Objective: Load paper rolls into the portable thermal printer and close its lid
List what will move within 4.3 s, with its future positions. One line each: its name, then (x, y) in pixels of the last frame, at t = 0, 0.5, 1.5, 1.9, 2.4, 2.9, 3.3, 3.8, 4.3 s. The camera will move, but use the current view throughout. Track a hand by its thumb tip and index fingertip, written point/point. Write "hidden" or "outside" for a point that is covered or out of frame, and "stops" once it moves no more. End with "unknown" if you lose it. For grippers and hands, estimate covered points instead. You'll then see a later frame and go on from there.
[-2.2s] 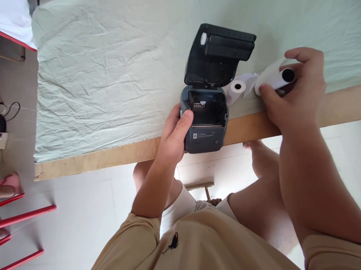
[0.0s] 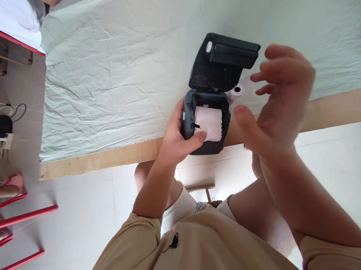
dark portable thermal printer with hinged lid: (207, 119) (206, 120) (210, 120) (211, 122) (210, 122) (207, 116) (211, 119) (214, 117) (216, 113)
left hand: (208, 133)/(196, 99) (202, 120)/(196, 105) (205, 108)/(209, 117) (204, 107)/(209, 118) (207, 105)/(206, 115) (199, 102)/(203, 111) (209, 106)/(205, 112) (208, 106)/(206, 111) (183, 83)/(197, 85)
right hand: (239, 111)/(242, 90) (210, 123)/(238, 132) (262, 106)/(233, 126) (244, 100)/(230, 122) (287, 122)/(236, 120) (242, 100)/(232, 120) (220, 114)/(236, 127) (233, 120)/(239, 125) (224, 103)/(245, 125)

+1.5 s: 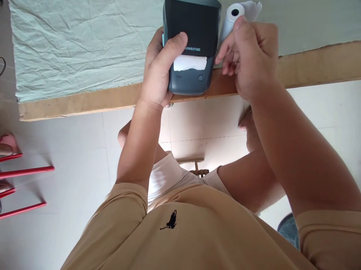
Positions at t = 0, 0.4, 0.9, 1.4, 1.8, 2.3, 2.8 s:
dark portable thermal printer with hinged lid: (191, 45) (192, 49) (192, 49) (191, 47) (194, 49) (196, 42) (201, 43)
left hand: (186, 26)/(188, 31) (184, 22)/(189, 39) (187, 15)/(186, 36) (182, 22)/(185, 35) (191, 23)/(188, 37) (189, 21)/(187, 32) outside/(184, 7)
right hand: outside/(218, 63) outside/(216, 59) outside/(222, 53) (227, 7)/(217, 55) (203, 37)/(221, 65) (210, 21)/(225, 65) (204, 6)/(231, 60)

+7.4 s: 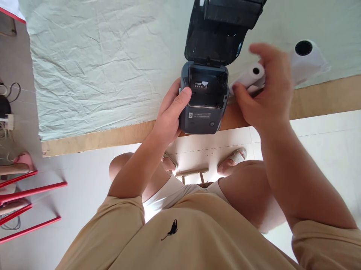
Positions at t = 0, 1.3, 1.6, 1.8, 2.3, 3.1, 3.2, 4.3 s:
white paper roll with narrow core: (248, 79) (208, 99) (210, 100) (209, 100) hidden hidden hidden (274, 60)
left hand: (189, 79)/(199, 88) (205, 115)/(185, 64) (206, 116)/(190, 62) (207, 114)/(189, 64) (208, 98)/(199, 79) (174, 71)/(193, 85) (172, 71)/(190, 87) (189, 75)/(198, 89)
right hand: (231, 86)/(246, 49) (246, 88)/(265, 23) (246, 84)/(258, 25) (261, 85)/(258, 31) (221, 102)/(218, 64) unknown

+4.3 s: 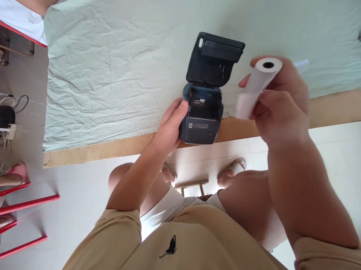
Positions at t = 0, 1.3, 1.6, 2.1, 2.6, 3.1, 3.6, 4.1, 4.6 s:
white paper roll with narrow core: (258, 85) (237, 93) stops
white paper roll with wide black core: hidden (270, 82) (272, 83) (280, 79) (219, 97) (217, 98) (212, 107) (219, 103) (208, 105)
left hand: (188, 96)/(196, 106) (182, 94)/(196, 105) (186, 94)/(196, 106) (185, 94)/(195, 105) (197, 101)/(197, 99) (196, 101)/(197, 101) (199, 100)/(198, 102) stops
right hand: (240, 93)/(236, 76) (258, 98)/(269, 64) (258, 98)/(272, 62) (266, 87)/(299, 52) (217, 103)/(206, 87) (210, 103)/(219, 101) (215, 96)/(221, 105) (222, 107)/(213, 99) (213, 103)/(205, 106)

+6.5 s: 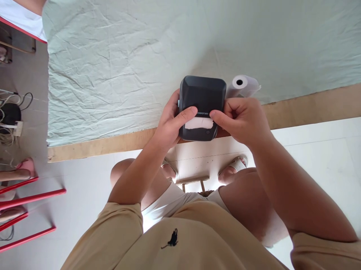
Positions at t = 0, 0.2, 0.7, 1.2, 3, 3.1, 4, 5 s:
left hand: (197, 102)/(195, 95) (196, 102)/(193, 95) (198, 100)/(195, 95) (192, 108)/(193, 95) (165, 83)/(196, 102) (166, 85)/(195, 101) (177, 91)/(193, 97) (188, 93)/(194, 97)
right hand: (206, 116)/(236, 123) (207, 114)/(232, 125) (211, 113)/(229, 126) (212, 116)/(229, 129) unknown

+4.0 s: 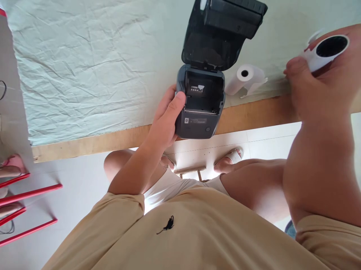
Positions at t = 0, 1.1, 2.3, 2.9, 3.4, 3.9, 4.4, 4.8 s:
dark portable thermal printer with hinged lid: (201, 99) (202, 100) (202, 100) (203, 103) (203, 104) (200, 100) (204, 96) (207, 107)
white paper roll with narrow core: (241, 79) (240, 77) (203, 105) hidden hidden hidden (201, 102) (207, 104)
left hand: (173, 84)/(191, 91) (187, 87)/(192, 91) (200, 116)/(188, 74) (197, 95)/(196, 88) (188, 87)/(194, 87) (165, 77)/(187, 94) (169, 76)/(190, 94) (195, 90)/(201, 100)

